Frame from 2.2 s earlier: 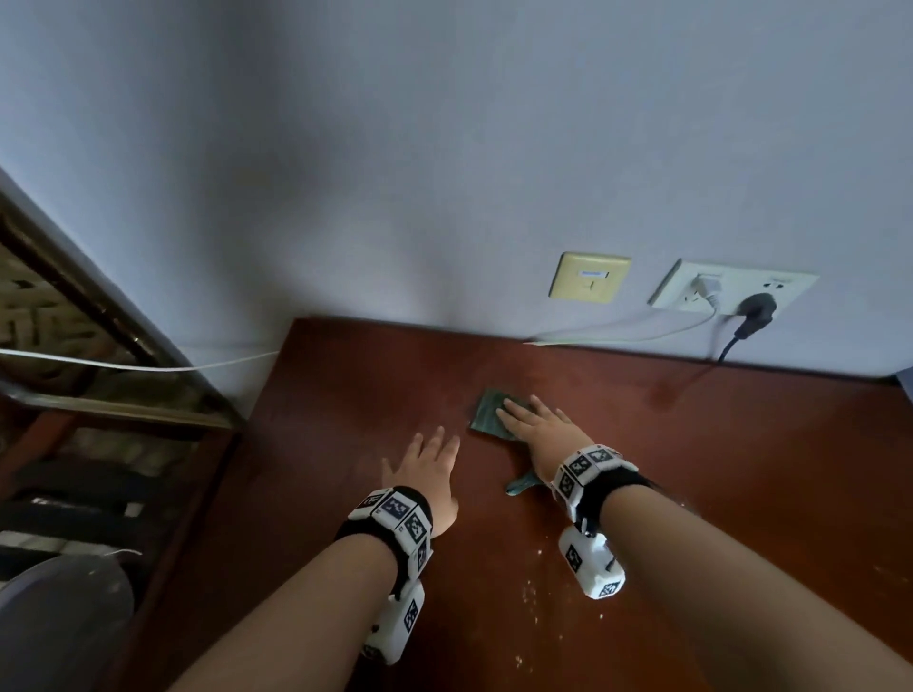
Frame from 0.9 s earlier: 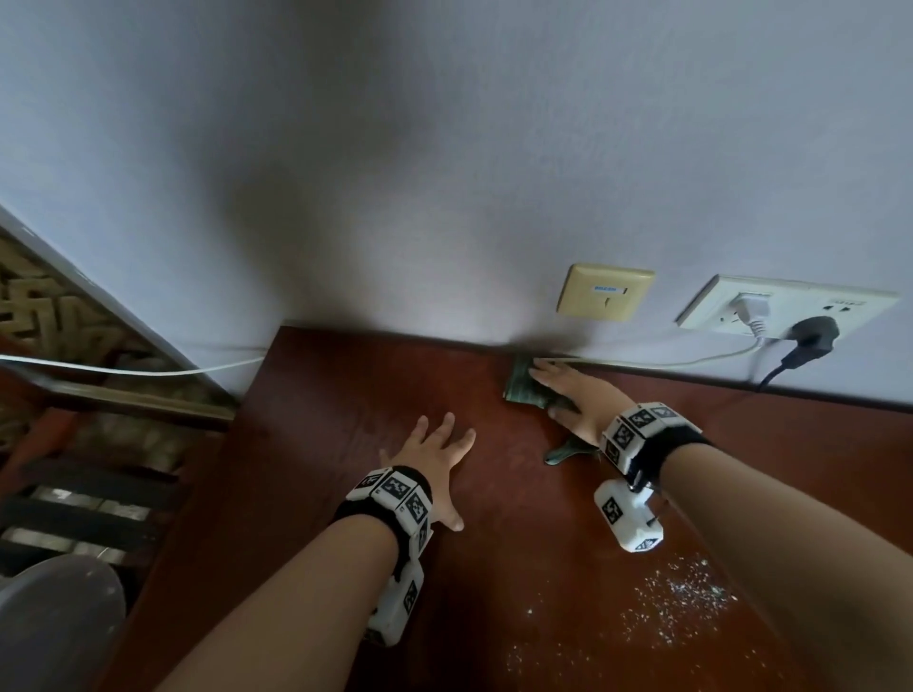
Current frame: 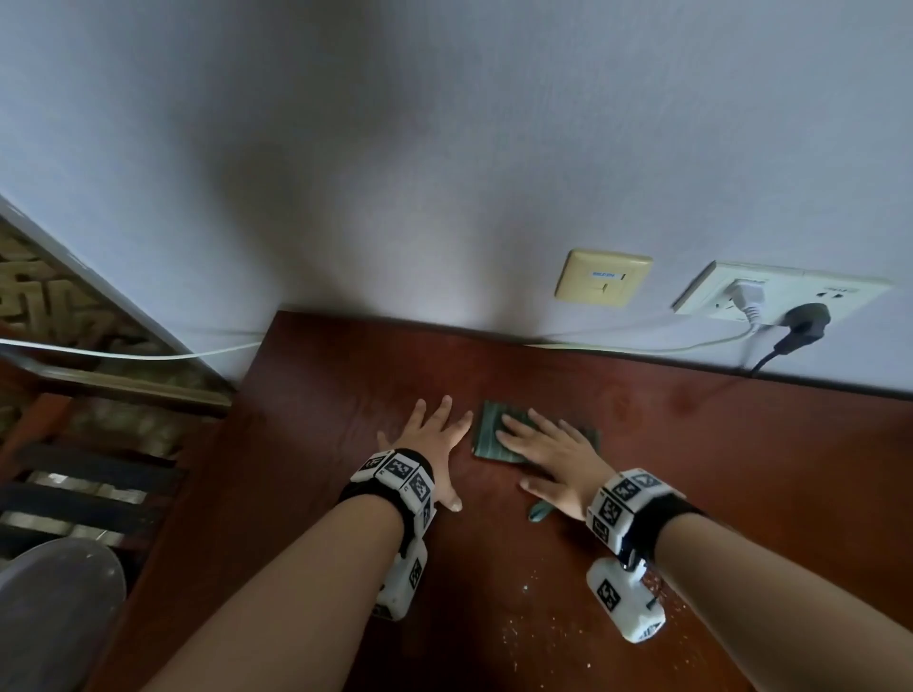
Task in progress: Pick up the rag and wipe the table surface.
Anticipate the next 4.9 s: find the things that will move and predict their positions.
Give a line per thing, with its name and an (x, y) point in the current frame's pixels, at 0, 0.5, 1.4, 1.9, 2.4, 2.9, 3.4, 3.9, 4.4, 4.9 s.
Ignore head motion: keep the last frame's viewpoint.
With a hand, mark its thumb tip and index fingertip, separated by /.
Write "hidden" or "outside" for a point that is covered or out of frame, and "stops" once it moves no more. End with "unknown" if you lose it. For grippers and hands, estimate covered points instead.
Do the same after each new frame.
dark green rag: (522, 435) (541, 447) (510, 493) (524, 530) (532, 430) (492, 556) (503, 576) (520, 500) (484, 633) (492, 660)
left hand: (454, 514)/(468, 415) (433, 551)/(447, 439) (434, 555)/(450, 446) (414, 613)/(452, 477) (416, 611)/(452, 474) (419, 608)/(441, 481) (403, 678)/(434, 528) (401, 679)/(433, 525) (403, 669)/(417, 551) outside/(398, 606)
right hand: (519, 476)/(497, 424) (568, 447)/(536, 415) (495, 541)/(473, 489) (547, 518)/(507, 500) (501, 465)/(506, 410) (480, 606)/(452, 546) (534, 559)/(491, 539) (489, 550)/(490, 480) outside/(442, 622) (518, 649)/(473, 612)

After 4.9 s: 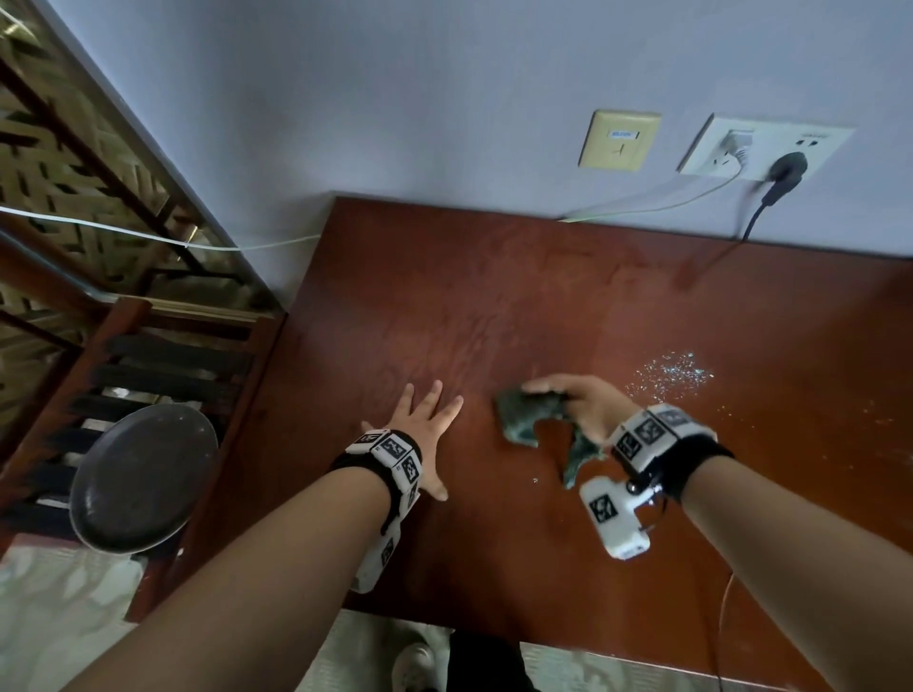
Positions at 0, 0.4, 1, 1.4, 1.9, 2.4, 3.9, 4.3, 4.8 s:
dark green rag: (536, 414) (549, 365) (499, 506) (533, 423) (477, 509) (575, 553) (542, 340) (599, 272) (644, 239)
left hand: (442, 505)/(458, 401) (443, 505)/(459, 401) (441, 497)/(443, 399) (411, 547)/(439, 435) (402, 514)/(418, 447) (397, 530)/(417, 468) (494, 383)/(502, 337) (539, 329)/(546, 280) (554, 309)/(562, 267)
right hand: (556, 406)/(522, 383) (512, 403)/(526, 347) (507, 532)/(460, 508) (546, 440)/(526, 405) (462, 551)/(440, 504) (542, 584)/(553, 526) (531, 362)/(513, 338) (595, 285)/(580, 261) (628, 260)/(616, 237)

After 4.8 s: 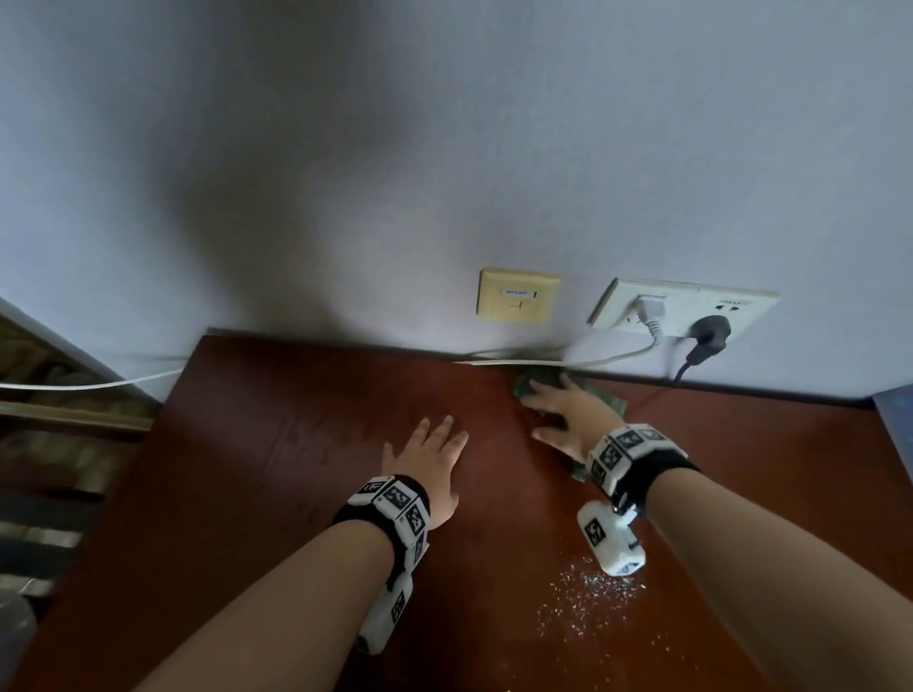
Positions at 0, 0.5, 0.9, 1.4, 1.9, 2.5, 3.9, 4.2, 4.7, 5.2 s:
dark green rag: (559, 395) (540, 408) (542, 435) (563, 402) (533, 474) (564, 409) (535, 451) (506, 517) (484, 662) (493, 639)
left hand: (452, 489)/(465, 428) (455, 490)/(465, 434) (457, 491)/(466, 435) (456, 493)/(466, 437) (454, 512)/(466, 454) (461, 543)/(468, 460) (431, 653)/(450, 507) (432, 658)/(436, 511) outside/(416, 580) outside/(417, 618)
right hand: (542, 421)/(529, 390) (544, 429)/(532, 402) (558, 456)/(515, 427) (529, 429)/(542, 379) (543, 497)/(501, 471) (533, 440)/(547, 388) (502, 490)/(506, 432) (479, 569)/(466, 503) outside/(437, 655) (524, 622)/(481, 589)

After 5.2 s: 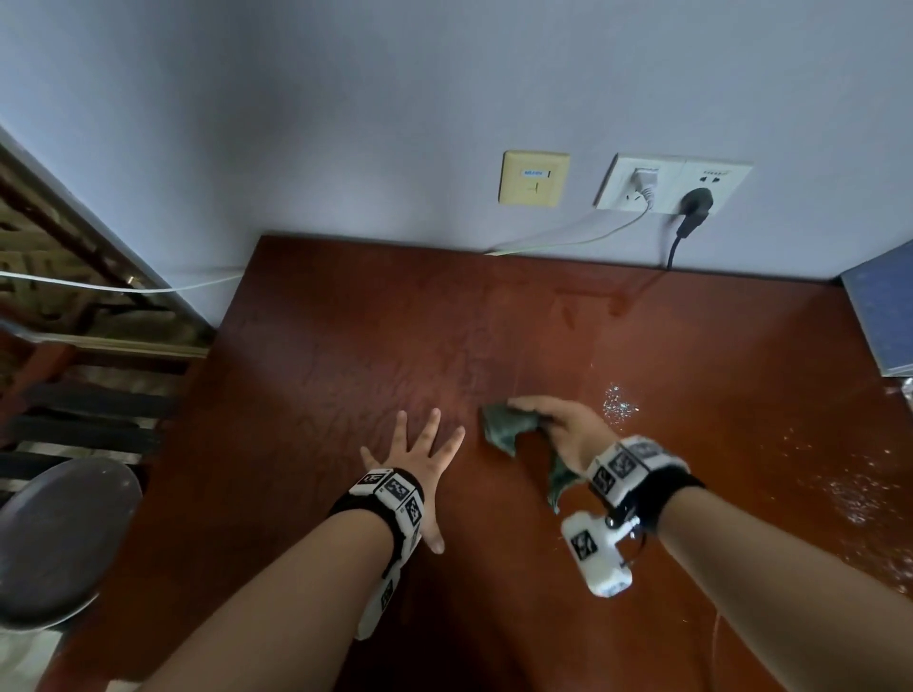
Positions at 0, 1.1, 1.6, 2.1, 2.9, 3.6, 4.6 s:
dark green rag: (521, 429) (504, 525) (522, 477) (486, 570) (555, 583) outside (530, 424)
left hand: (436, 558)/(459, 431) (439, 558)/(449, 453) (408, 625)/(440, 496) (405, 624)/(432, 507) (352, 627)/(419, 548) (388, 600)/(455, 527) (476, 422)/(509, 362)
right hand: (545, 415)/(510, 396) (506, 560)/(469, 518) (566, 501)/(519, 458) (474, 611)/(450, 557) (507, 605)/(537, 544) outside (513, 452)/(486, 413)

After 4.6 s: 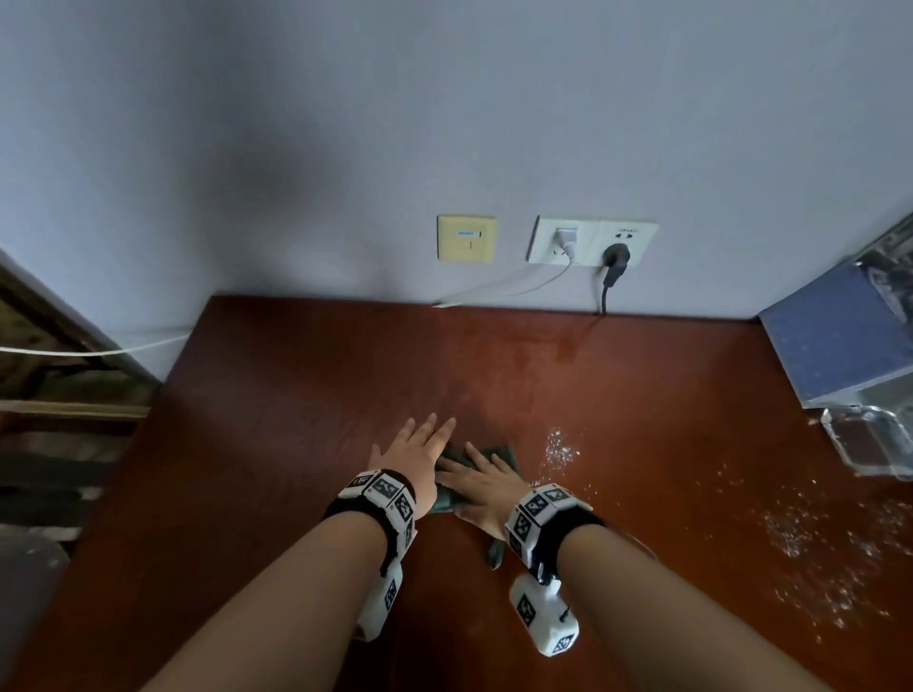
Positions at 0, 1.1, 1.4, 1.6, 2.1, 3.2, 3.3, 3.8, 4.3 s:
dark green rag: (472, 478) (560, 323) (542, 338) (544, 341) (551, 338) (570, 384) (557, 370) (539, 434) (536, 501)
left hand: (418, 479)/(450, 416) (491, 409)/(490, 359) (495, 417)/(493, 370) (498, 421)/(495, 374) (507, 428)/(495, 375) (474, 500)/(483, 416) (473, 500)/(484, 416) (475, 500)/(483, 416) (476, 497)/(482, 437)
right hand: (455, 508)/(428, 469) (577, 314)/(563, 301) (548, 351)/(532, 334) (545, 361)/(522, 333) (536, 363)/(530, 326) (589, 378)/(562, 357) (575, 377)/(554, 349) (534, 462)/(512, 422) (550, 504)/(519, 485)

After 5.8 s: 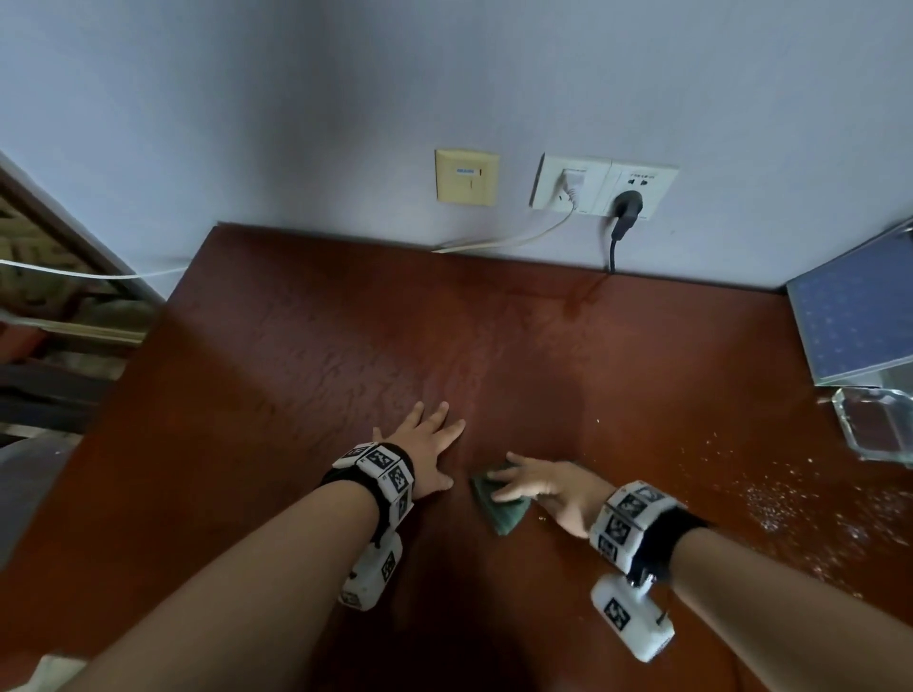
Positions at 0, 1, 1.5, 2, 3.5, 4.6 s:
dark green rag: (504, 501) (490, 537) (464, 625) (494, 526) outside (516, 500)
left hand: (449, 481)/(461, 421) (434, 539)/(453, 454) (391, 651)/(442, 519) (391, 651)/(429, 507) (364, 598)/(408, 540) (452, 488)/(480, 427)
right hand: (532, 496)/(487, 487) (475, 563)/(450, 520) (505, 624)/(450, 604) (463, 547)/(472, 484) outside (486, 560)/(465, 506)

